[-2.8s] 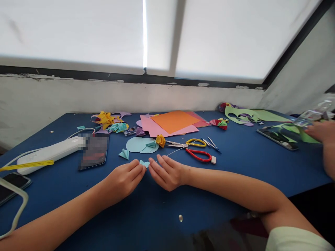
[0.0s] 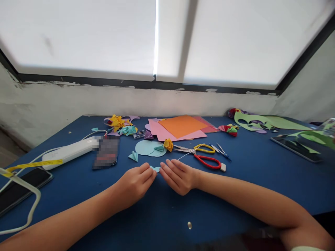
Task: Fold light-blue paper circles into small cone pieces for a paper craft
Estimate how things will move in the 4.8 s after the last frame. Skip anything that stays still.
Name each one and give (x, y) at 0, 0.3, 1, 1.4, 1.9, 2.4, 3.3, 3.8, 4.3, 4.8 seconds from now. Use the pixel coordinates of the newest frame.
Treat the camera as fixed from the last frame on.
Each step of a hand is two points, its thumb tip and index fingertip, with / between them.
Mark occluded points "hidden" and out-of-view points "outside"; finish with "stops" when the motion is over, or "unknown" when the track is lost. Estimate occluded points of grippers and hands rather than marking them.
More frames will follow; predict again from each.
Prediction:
thin white wire: (183, 156) (183, 155) (182, 155) (181, 155) (181, 155) (180, 155) (181, 155) (187, 162) (183, 157) (189, 166)

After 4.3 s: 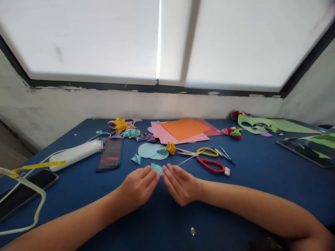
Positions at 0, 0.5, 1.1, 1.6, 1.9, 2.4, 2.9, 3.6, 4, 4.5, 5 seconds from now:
light-blue folded paper piece: (157, 169) (157, 168) (158, 167) (158, 168) (159, 166) (158, 167) (158, 167) (158, 168) (158, 167) (159, 167) (155, 160)
thin white wire: (186, 160) (192, 170) (194, 173) (195, 168) (195, 169) (193, 167) (192, 164) (192, 166) (192, 165) (191, 162) (194, 164)
left hand: (156, 180)/(159, 177) (157, 179)/(157, 178) (156, 180)/(158, 177) (156, 179)/(157, 175) (156, 178)/(157, 174) (155, 178)/(158, 175) (157, 178)/(158, 174) (158, 179)/(159, 176) (157, 178)/(158, 175) (157, 179)/(158, 175) (151, 167)/(153, 166)
right hand: (168, 185)/(163, 177) (167, 188)/(160, 178) (167, 183)/(162, 175) (167, 181)/(162, 172) (168, 180)/(163, 171) (170, 177)/(164, 172) (167, 180)/(162, 170) (166, 181)/(163, 173) (166, 180)/(163, 172) (166, 180)/(163, 172) (171, 162)/(168, 158)

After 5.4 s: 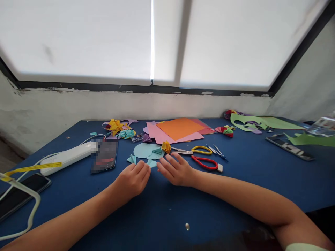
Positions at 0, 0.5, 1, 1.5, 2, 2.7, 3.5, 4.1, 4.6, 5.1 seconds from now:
right hand: (162, 170)/(158, 165) (162, 171)/(158, 168) (164, 172)/(161, 169) (162, 176)/(159, 171) (161, 175)/(158, 170) (163, 175)/(159, 173) (162, 174)/(159, 170) (162, 175)/(159, 172) (161, 174)/(160, 172) (162, 180)/(158, 173)

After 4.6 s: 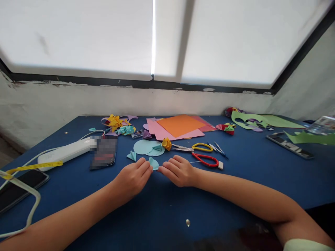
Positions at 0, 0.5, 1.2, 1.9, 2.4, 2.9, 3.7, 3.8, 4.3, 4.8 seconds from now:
thin white wire: (193, 162) (193, 165) (192, 166) (185, 158) (185, 159) (191, 165) (191, 167) (190, 165) (191, 166) (185, 161)
right hand: (162, 171)/(161, 169) (162, 177)/(159, 170) stops

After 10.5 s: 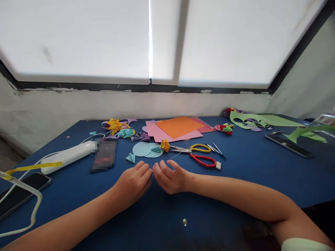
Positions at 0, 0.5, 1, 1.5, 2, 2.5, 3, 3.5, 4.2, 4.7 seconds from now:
light-blue folded paper piece: (153, 168) (153, 169) (152, 165) (146, 162) (145, 155) (147, 157) (149, 159) (154, 165) (154, 170) (154, 169)
thin white wire: (174, 156) (183, 164) (182, 158) (157, 157) (158, 159) (159, 161) (160, 163) (189, 156) (190, 161) (190, 164)
left hand: (151, 173)/(150, 178) (151, 178)/(150, 179) (148, 170)/(149, 170) (144, 163)/(143, 166) (142, 157)/(138, 164) (144, 159)/(141, 165) (147, 160)/(142, 167) (151, 165)/(149, 171) (151, 173)/(154, 173) (151, 173)/(152, 173)
right hand: (157, 179)/(155, 171) (158, 179)/(156, 173) (161, 169)/(157, 165) (163, 157)/(161, 155) (169, 154)/(165, 152) (170, 158)/(165, 156) (167, 162)/(164, 161) (159, 173)/(162, 163) (160, 170)/(157, 166) (160, 175)/(159, 169)

